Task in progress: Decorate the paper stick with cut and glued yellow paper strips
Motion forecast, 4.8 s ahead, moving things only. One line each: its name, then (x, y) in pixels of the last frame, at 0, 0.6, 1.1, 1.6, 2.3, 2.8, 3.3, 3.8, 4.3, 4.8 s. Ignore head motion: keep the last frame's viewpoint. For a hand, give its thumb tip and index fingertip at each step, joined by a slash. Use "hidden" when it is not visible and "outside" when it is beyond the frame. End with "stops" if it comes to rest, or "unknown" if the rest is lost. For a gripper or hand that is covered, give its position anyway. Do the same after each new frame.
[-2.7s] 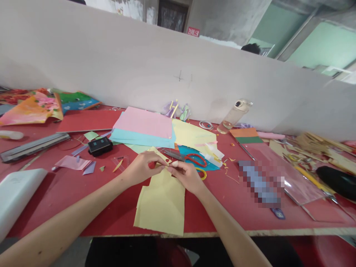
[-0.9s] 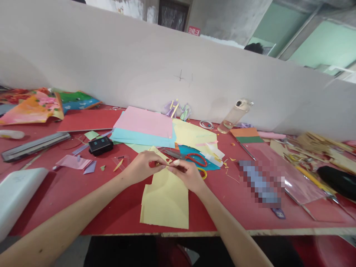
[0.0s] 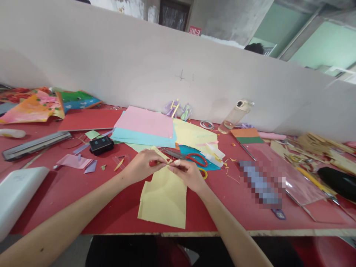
yellow paper sheet: (164, 197) (167, 197) (166, 198) (168, 200) (169, 203) (172, 201) (177, 198) (177, 190) stops
white glue bottle: (211, 151) (211, 151) (211, 151) (211, 151) (211, 151) (211, 151) (215, 151) (212, 143) (186, 153) (181, 156)
left hand: (165, 163)/(168, 165) (164, 164)/(169, 165) (165, 166)/(168, 167) (166, 169)/(167, 171) (165, 170)/(164, 173) (162, 170)/(166, 173) (166, 168)/(166, 170) (166, 163)/(166, 164) stops
right hand: (170, 167)/(169, 169) (170, 167)/(169, 168) (170, 168)/(169, 170) (169, 169)/(168, 170) (169, 172)/(168, 172) (173, 166)/(172, 168) (216, 153)/(219, 153) (216, 140)/(215, 149) (189, 147)/(186, 157) (183, 150)/(184, 159)

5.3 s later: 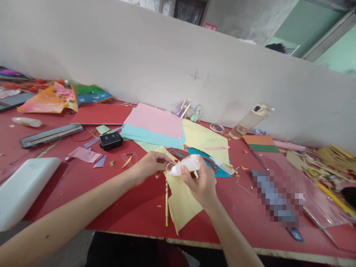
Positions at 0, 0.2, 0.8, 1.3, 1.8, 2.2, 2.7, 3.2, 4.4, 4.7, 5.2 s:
white glue bottle: (186, 165) (185, 165) (187, 166) (187, 167) (183, 173) (187, 170) (191, 169) (189, 172) (201, 165) (202, 162) (219, 152)
right hand: (180, 167)/(184, 166) (178, 168)/(183, 166) (180, 168)/(185, 166) (180, 170)/(184, 166) (176, 174)/(179, 169) (181, 170)/(185, 166) (184, 169)/(189, 166) (181, 173)/(185, 166) (195, 164)/(198, 162) (196, 162)/(200, 161) (212, 152)/(216, 150)

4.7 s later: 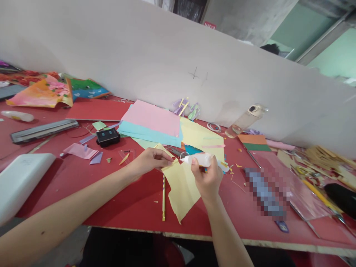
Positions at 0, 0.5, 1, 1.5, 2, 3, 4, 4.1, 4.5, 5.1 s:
yellow paper sheet: (182, 190) (183, 191) (183, 200) (182, 201) (180, 205) (179, 204) (176, 202) stops
white glue bottle: (199, 159) (215, 150) (209, 151) (208, 154) stops
left hand: (172, 163)/(173, 161) (173, 164)/(173, 163) (174, 171)/(175, 168) (173, 171)/(174, 171) (173, 172)/(175, 172) (172, 172)/(172, 172) (172, 169)/(172, 172) stops
right hand: (193, 159)/(197, 159) (208, 150)/(213, 148) (209, 153)/(211, 150) (178, 162)/(179, 170) (177, 169)/(180, 176) (176, 171)/(177, 174) stops

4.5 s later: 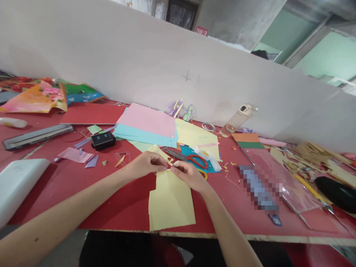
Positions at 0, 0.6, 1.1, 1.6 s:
left hand: (168, 168)/(168, 170) (169, 168)/(167, 170) (167, 166)/(165, 171) (168, 171)/(165, 176)

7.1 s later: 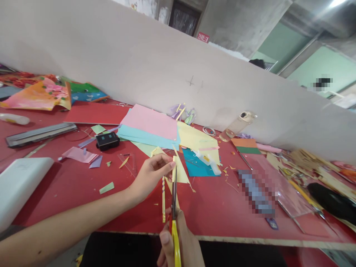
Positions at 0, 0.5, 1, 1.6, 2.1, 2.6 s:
scissors with red and yellow handles: (174, 217) (174, 217) (174, 214) (174, 214) (174, 212) (174, 210)
right hand: (166, 226)/(165, 211) (165, 224)/(165, 211) (166, 219)/(164, 210) (166, 217)/(165, 209) (166, 215)/(164, 209) (164, 214)/(162, 211)

